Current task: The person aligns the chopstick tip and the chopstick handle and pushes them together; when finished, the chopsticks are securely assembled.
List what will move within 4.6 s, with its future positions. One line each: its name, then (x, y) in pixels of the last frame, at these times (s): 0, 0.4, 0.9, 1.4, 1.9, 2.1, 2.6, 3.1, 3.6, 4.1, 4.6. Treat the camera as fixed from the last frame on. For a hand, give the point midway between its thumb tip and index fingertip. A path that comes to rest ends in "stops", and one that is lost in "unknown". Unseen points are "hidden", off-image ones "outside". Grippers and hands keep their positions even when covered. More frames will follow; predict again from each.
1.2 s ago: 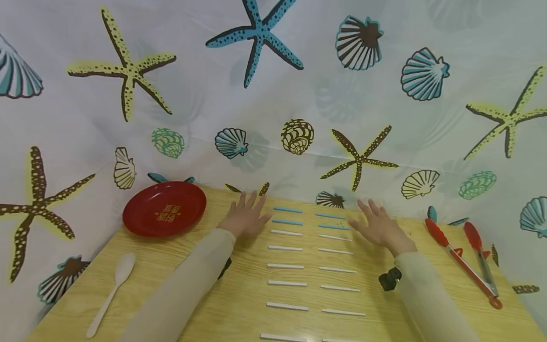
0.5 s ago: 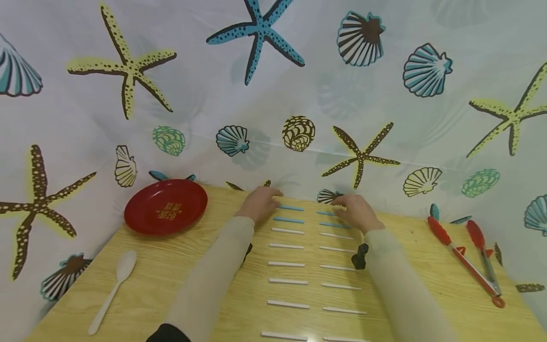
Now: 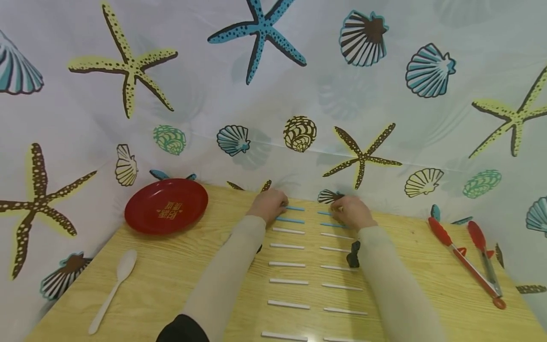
blue chopstick handle: (290, 208) (290, 209) (289, 202) (287, 208) (292, 218) (292, 217) (295, 218) (296, 218) stops
blue chopstick tip: (330, 214) (330, 214) (329, 211) (335, 211) (326, 219) (325, 221) (323, 221) (323, 221) (321, 222) stops
left hand: (272, 206) (271, 204) (268, 199) (270, 204) (275, 214) (275, 214) (277, 215) (279, 215) stops
right hand: (311, 208) (310, 209) (312, 205) (316, 207) (307, 215) (306, 216) (304, 217) (303, 218) (304, 220) stops

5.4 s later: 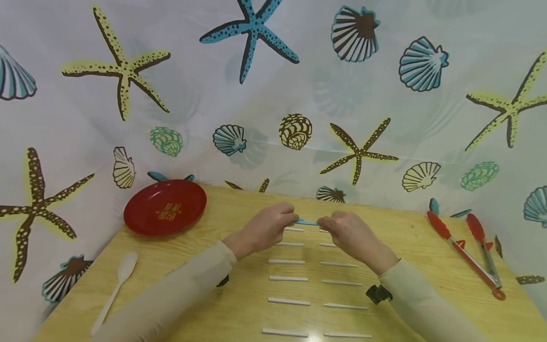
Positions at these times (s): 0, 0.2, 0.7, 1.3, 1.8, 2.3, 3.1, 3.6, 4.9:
blue chopstick handle: (296, 221) (296, 223) (294, 229) (254, 240) (229, 240) (218, 240) (216, 241) hidden (221, 231)
blue chopstick tip: (315, 224) (314, 224) (310, 224) (265, 214) (236, 211) (227, 212) (226, 212) hidden (226, 213)
left hand: (279, 218) (278, 220) (273, 226) (243, 219) (220, 218) (213, 218) (211, 219) (243, 206) (274, 216)
right hand: (302, 222) (302, 221) (294, 214) (303, 211) (305, 212) (307, 214) stops

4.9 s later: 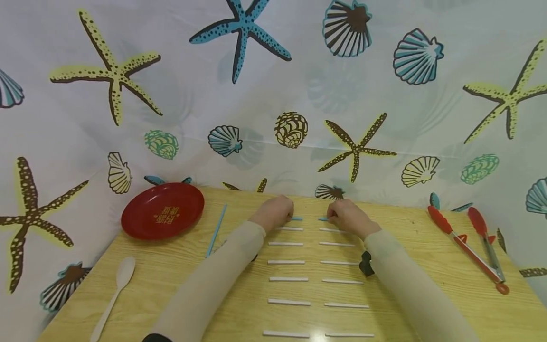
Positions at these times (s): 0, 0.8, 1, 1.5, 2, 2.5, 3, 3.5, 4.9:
blue chopstick handle: (291, 219) (292, 198) (296, 198) (296, 200) (295, 199) (296, 201) (295, 202) (297, 209) (246, 239)
blue chopstick tip: (327, 219) (339, 200) (332, 202) (327, 202) (326, 201) (325, 200) (323, 202) (317, 205) (255, 208)
left hand: (273, 216) (282, 199) (285, 198) (286, 199) (287, 199) (289, 200) (286, 202) (282, 209) (238, 223)
right hand: (309, 214) (317, 200) (312, 201) (312, 201) (311, 201) (310, 201) (307, 202) (302, 203) (311, 218)

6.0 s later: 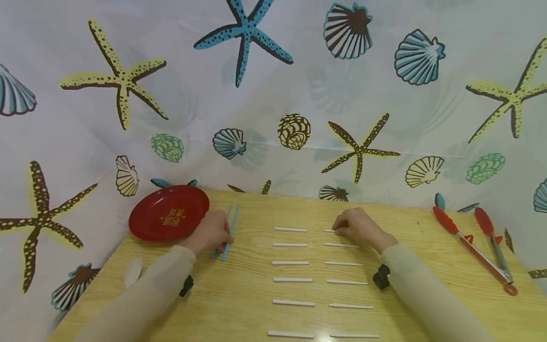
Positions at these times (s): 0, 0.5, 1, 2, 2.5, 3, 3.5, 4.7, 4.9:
white chopstick handle: (291, 229) (291, 229) (291, 229) (293, 229) (292, 220) (292, 216) (298, 217) stops
white chopstick tip: (335, 231) (335, 231) (335, 231) (335, 231) (340, 223) (337, 219) (330, 218) stops
left hand: (222, 232) (218, 230) (253, 215) (274, 224) (276, 215) (277, 213) (282, 215) stops
right hand: (314, 225) (314, 225) (313, 225) (314, 225) (316, 219) (315, 216) stops

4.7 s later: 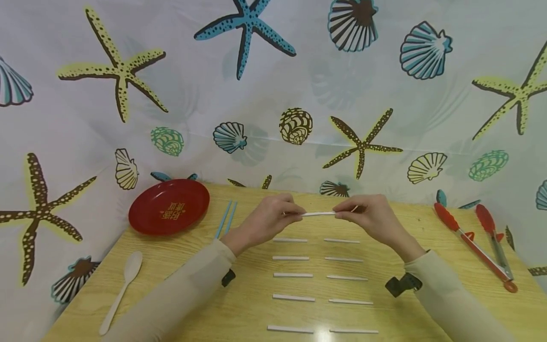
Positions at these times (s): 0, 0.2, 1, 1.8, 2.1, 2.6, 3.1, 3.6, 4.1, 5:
white chopstick handle: (301, 215) (301, 212) (302, 210) (302, 210) (304, 212) (309, 209) (273, 227) (246, 237) (236, 242) (230, 241)
white chopstick tip: (332, 213) (331, 213) (331, 209) (330, 210) (331, 208) (332, 190) (282, 189) (254, 206) (245, 213) (239, 213)
left hand: (286, 213) (287, 211) (289, 207) (288, 209) (290, 211) (290, 213) (265, 211) (239, 221) (230, 226) (225, 225)
right hand: (315, 210) (316, 208) (323, 208) (316, 208) (310, 206) (312, 185) (312, 214) (316, 233) stops

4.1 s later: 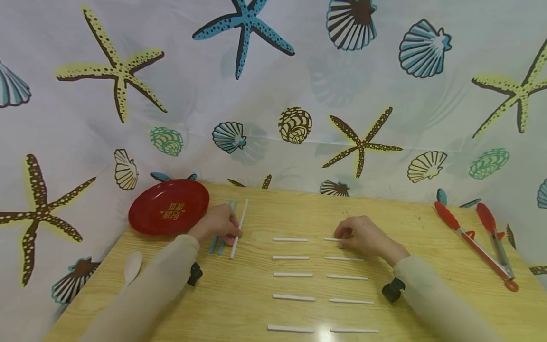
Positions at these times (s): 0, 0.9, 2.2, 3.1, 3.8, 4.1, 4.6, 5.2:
white chopstick handle: (236, 242) (229, 241) (235, 226) stops
white chopstick handle: (291, 239) (291, 239) (292, 239) (299, 215) (302, 212) stops
white chopstick tip: (338, 240) (338, 240) (339, 235) (337, 218) (335, 211) (333, 213) (331, 211) (329, 210)
left hand: (230, 226) (225, 225) (278, 235) (287, 213) (289, 209) stops
right hand: (316, 234) (317, 233) (318, 229) (315, 214) (318, 209) stops

